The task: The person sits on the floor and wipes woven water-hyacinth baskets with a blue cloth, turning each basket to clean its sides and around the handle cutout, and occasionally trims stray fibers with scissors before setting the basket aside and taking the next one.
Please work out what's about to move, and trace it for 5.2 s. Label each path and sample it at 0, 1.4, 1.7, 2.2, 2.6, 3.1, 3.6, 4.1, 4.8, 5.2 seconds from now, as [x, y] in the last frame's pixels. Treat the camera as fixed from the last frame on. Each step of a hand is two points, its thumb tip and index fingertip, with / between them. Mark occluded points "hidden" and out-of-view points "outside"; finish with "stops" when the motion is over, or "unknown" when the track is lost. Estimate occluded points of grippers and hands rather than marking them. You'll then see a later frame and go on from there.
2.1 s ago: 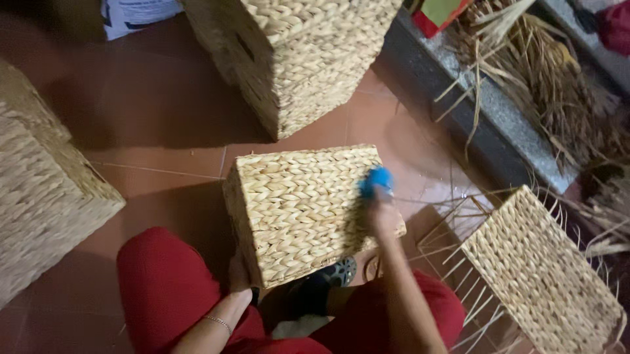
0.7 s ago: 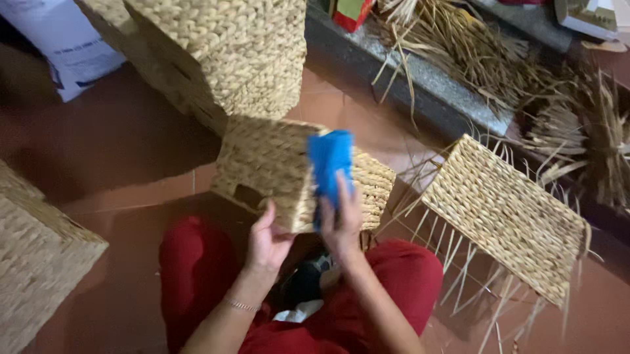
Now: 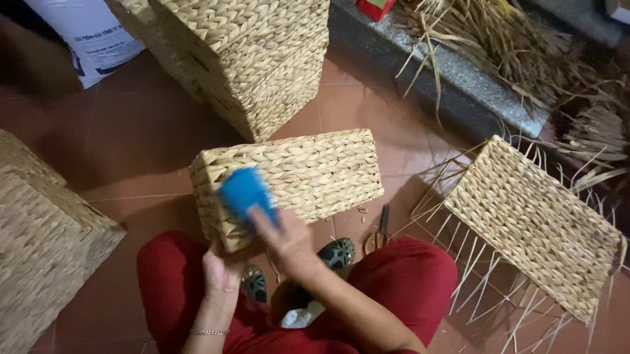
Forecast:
small woven basket with handle cutouts: [287, 187] [278, 184] [326, 185] [332, 191] [324, 194] [330, 192] [329, 194] [321, 194] stops
blue cloth: [246, 197] [369, 147] [414, 156] [256, 230] [404, 146] [296, 198] [299, 200] [399, 163] [350, 161] [425, 168]
left hand: [215, 231]/[229, 217] [229, 223]/[214, 214] [285, 226]/[262, 206] [298, 248]/[265, 217] [300, 253]/[266, 221] [296, 260]/[270, 226] [296, 259]/[263, 225] [296, 260]/[264, 222] [294, 260]/[264, 225] [289, 262]/[259, 225]
right hand: [282, 227]/[266, 206] [374, 154]/[378, 143] [416, 162]/[427, 150] [296, 238]/[274, 224] [403, 164]/[405, 147] [327, 214]/[315, 198] [326, 229]/[314, 207] [398, 181]/[400, 164] [372, 181]/[359, 161] [431, 170]/[436, 164]

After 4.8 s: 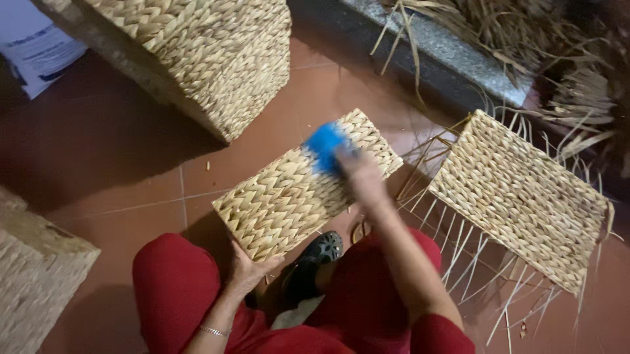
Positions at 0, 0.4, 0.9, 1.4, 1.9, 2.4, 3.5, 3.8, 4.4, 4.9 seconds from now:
small woven basket with handle cutouts: [305, 186] [304, 186] [281, 198] [247, 211] [279, 173] [313, 158] [332, 205] [337, 194] [335, 189] [324, 178]
blue cloth: [328, 148] [408, 146] [378, 155] [324, 163] [367, 123] [372, 95] [408, 132] [284, 236] [318, 176] [393, 113]
left hand: [280, 257]/[246, 224] [275, 260]/[240, 225] [241, 271]/[184, 222] [283, 228]/[249, 199] [236, 234]/[215, 205] [249, 202]/[243, 198] [268, 196]/[279, 178] [254, 190]/[270, 174] [249, 176]/[265, 162] [244, 164]/[262, 152]
right hand: [353, 168]/[337, 148] [414, 148]/[420, 141] [383, 162]/[381, 151] [338, 176]/[336, 155] [375, 139]/[374, 127] [382, 121]/[385, 96] [408, 155]/[415, 134] [308, 266]/[294, 249] [334, 208]/[339, 202] [392, 137]/[398, 110]

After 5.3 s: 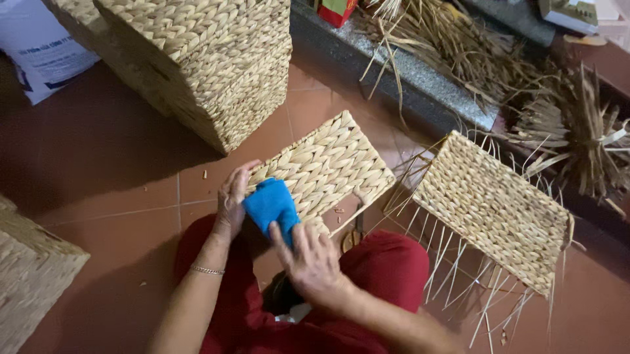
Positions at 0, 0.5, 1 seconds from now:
small woven basket with handle cutouts: [320, 182] [316, 194] [316, 187]
blue cloth: [272, 208] [360, 134] [349, 152]
right hand: [296, 246]/[283, 220] [355, 159]/[359, 140] [365, 180]/[362, 167]

